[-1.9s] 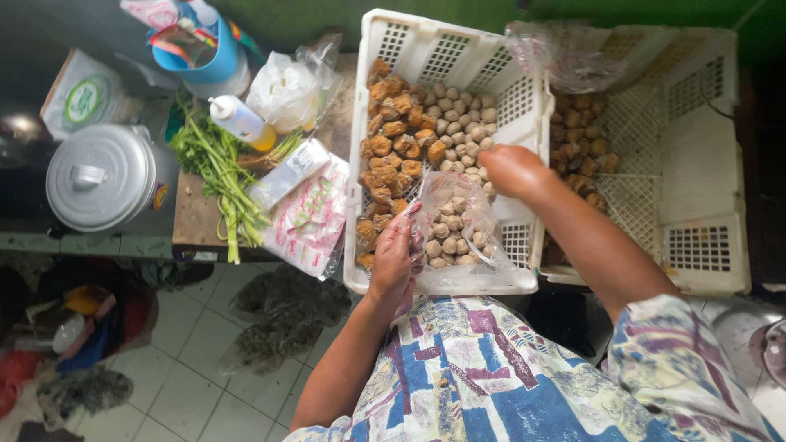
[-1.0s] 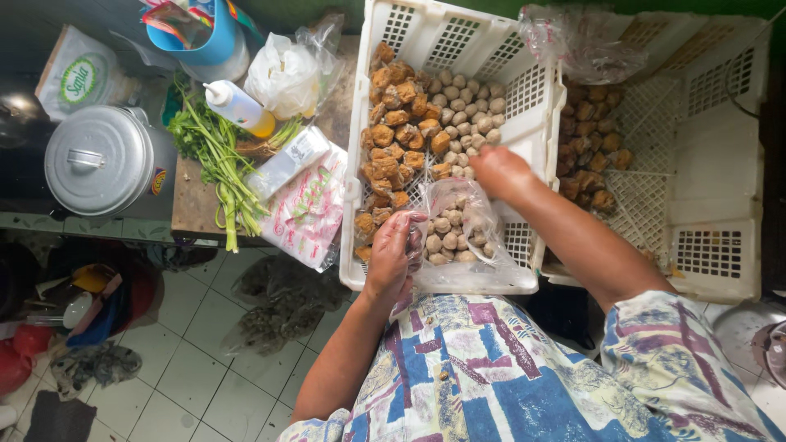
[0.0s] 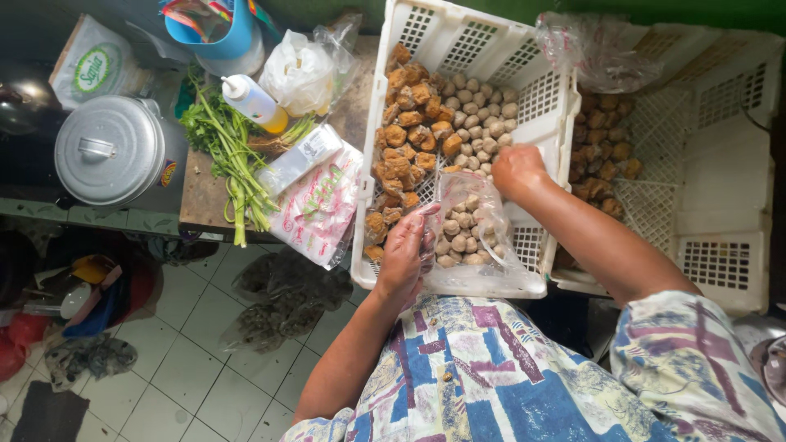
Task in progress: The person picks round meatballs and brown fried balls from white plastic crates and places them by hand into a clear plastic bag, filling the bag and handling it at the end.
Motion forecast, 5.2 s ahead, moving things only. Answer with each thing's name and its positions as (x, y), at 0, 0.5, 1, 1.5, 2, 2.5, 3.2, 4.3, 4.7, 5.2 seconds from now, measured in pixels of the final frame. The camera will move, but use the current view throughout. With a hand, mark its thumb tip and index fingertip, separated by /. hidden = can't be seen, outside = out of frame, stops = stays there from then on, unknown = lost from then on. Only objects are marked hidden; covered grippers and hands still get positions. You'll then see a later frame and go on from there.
left hand: (419, 218)/(438, 208) (420, 222)/(440, 213) (425, 224)/(445, 221) (421, 224)/(439, 211) (423, 221)/(440, 206) (416, 218)/(432, 200) (424, 233)/(441, 239) (419, 225)/(433, 214) (440, 215)/(454, 205) (434, 216)/(451, 205)
right hand: (508, 174)/(509, 172) (489, 181)/(473, 172) (496, 171)/(498, 174) (487, 183)/(479, 170) (498, 172)/(495, 164) (438, 252)/(439, 223) (458, 247)/(460, 236) (484, 148)/(492, 131) (479, 203)/(472, 198) (483, 154)/(479, 142)

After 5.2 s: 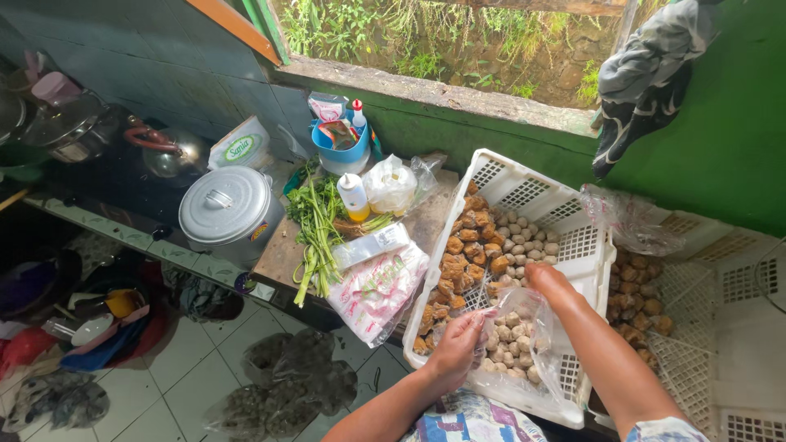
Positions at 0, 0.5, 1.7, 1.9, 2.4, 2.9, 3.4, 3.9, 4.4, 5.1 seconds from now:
clear plastic bag of meatballs: (516, 344) (513, 347) (512, 346) (508, 346) (510, 347) (511, 347) (509, 351) (498, 348) (499, 347) (505, 344)
brown fried ball: hidden hidden (498, 290) (498, 290) (498, 290) (500, 295) (491, 280) (490, 286) (476, 257) (499, 267)
left hand: (480, 319)/(496, 313) (478, 331)/(493, 338) (513, 373)/(509, 384) (514, 371)/(510, 381) (483, 329)/(501, 332) (512, 374)/(508, 385) (513, 367)/(510, 377) (512, 363)/(511, 376) (510, 359)/(511, 373) (516, 372)/(512, 381)
right hand: (524, 281)/(521, 270) (525, 304)/(518, 292) (509, 296)/(505, 287) (512, 289)/(509, 281) (537, 294)/(536, 281) (513, 310)/(493, 303) (497, 309)/(487, 297) (485, 296)/(489, 282) (473, 257)/(471, 247) (499, 289)/(493, 279)

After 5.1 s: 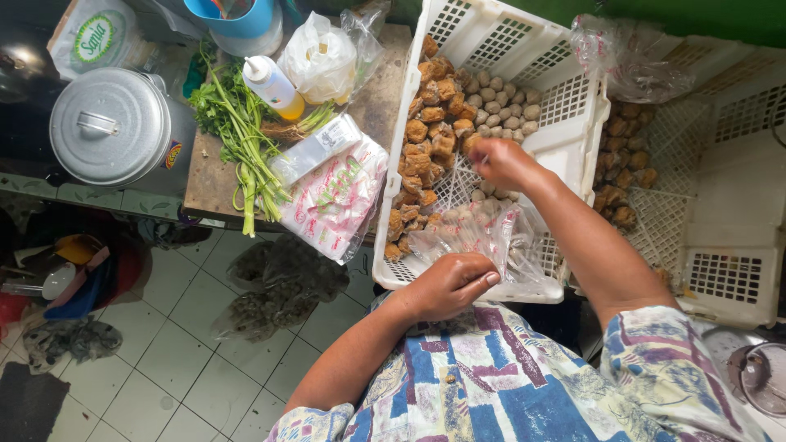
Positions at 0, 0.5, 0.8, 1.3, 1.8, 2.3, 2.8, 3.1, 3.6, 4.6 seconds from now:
left hand: (496, 275)/(492, 281) (467, 238)/(484, 244) (451, 229)/(471, 223) (493, 298)/(479, 300) (474, 270)/(473, 283) (445, 223)/(464, 217) (475, 250)/(477, 265) (453, 228)/(474, 228) (475, 248)/(478, 263) (460, 234)/(472, 232)
right hand: (473, 170)/(465, 159) (464, 200)/(477, 188) (532, 193)/(534, 191) (510, 189)/(500, 171) (497, 202)/(491, 201) (519, 212)/(508, 210) (512, 183)/(512, 183) (532, 175)/(520, 172) (520, 167)/(512, 158) (504, 233)/(487, 217)

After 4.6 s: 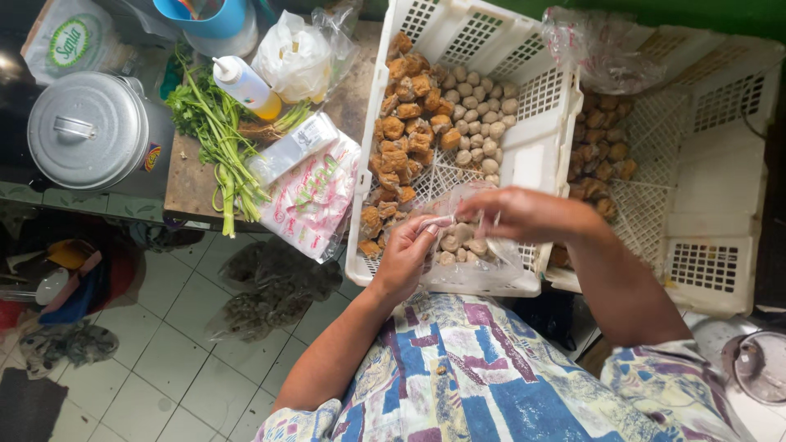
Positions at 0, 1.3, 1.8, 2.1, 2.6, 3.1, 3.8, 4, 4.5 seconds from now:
left hand: (437, 230)/(448, 228) (431, 227)/(442, 233) (427, 221)/(444, 217) (427, 222)/(445, 213) (437, 232)/(450, 240) (425, 218)/(443, 215) (451, 235)/(460, 242) (439, 219)/(456, 217) (454, 248)/(456, 260)
right hand: (479, 228)/(463, 213) (494, 159)/(478, 152) (502, 169)/(504, 165) (478, 239)/(468, 216) (458, 168)/(457, 166) (483, 218)/(471, 205) (483, 151)/(487, 148) (486, 173)/(486, 160) (476, 168)/(472, 164)

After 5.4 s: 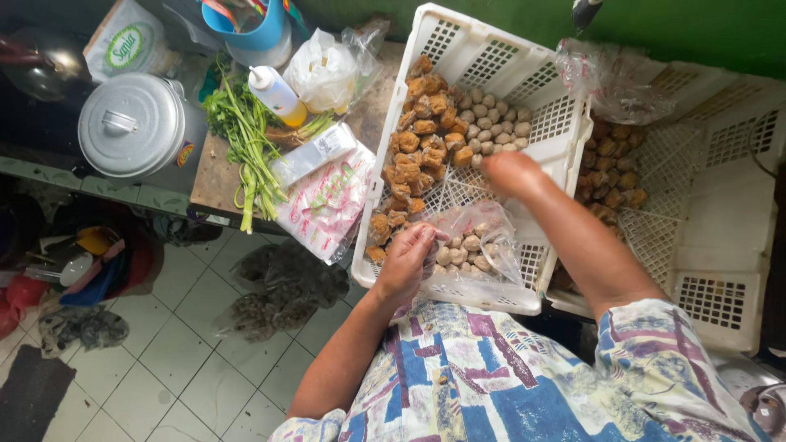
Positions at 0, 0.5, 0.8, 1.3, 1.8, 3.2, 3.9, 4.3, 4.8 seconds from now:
left hand: (431, 232)/(446, 240) (430, 227)/(447, 226) (429, 225)/(447, 225) (430, 229)/(448, 230) (427, 230)/(445, 228) (427, 227)/(445, 223) (427, 228)/(445, 228) (421, 225)/(438, 221) (452, 254)/(460, 265)
right hand: (498, 175)/(481, 168) (481, 174)/(485, 162) (486, 185)/(483, 176) (502, 182)/(501, 175) (504, 153)/(493, 148) (489, 171)/(497, 160) (472, 179)/(475, 162) (494, 175)/(494, 168) (500, 194)/(495, 175)

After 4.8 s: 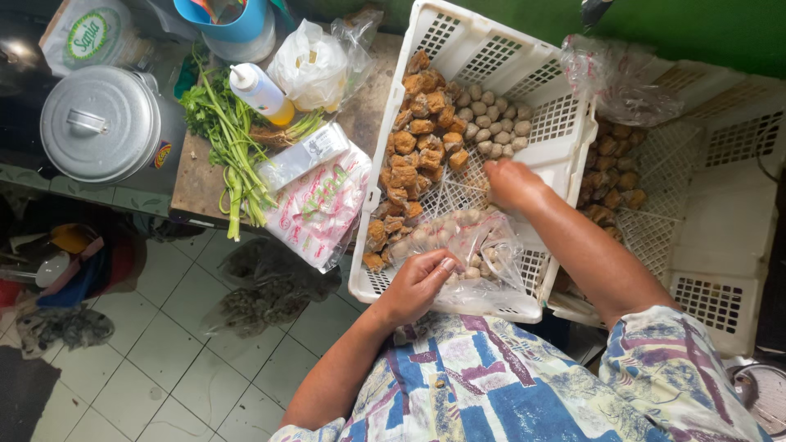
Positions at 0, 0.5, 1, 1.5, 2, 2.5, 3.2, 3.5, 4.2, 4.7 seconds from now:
round grey meatball: hidden hidden hidden hidden hidden hidden hidden (468, 178) (489, 169) hidden
left hand: (452, 264)/(460, 274) (441, 247)/(459, 249) (431, 236)/(450, 230) (443, 244)/(462, 242) (430, 237)/(449, 230) (423, 238)/(443, 231) (417, 241)/(436, 241) (413, 238)/(432, 231) (427, 243)/(447, 240) (426, 233)/(442, 240)
right hand: (497, 193)/(492, 174) (492, 175)/(491, 163) (478, 176)/(473, 171) (505, 183)/(500, 177) (498, 186)/(498, 180) (491, 161)/(486, 150) (485, 190)/(485, 183) (500, 179)/(499, 174) (485, 178)/(486, 165) (489, 261)/(499, 222)

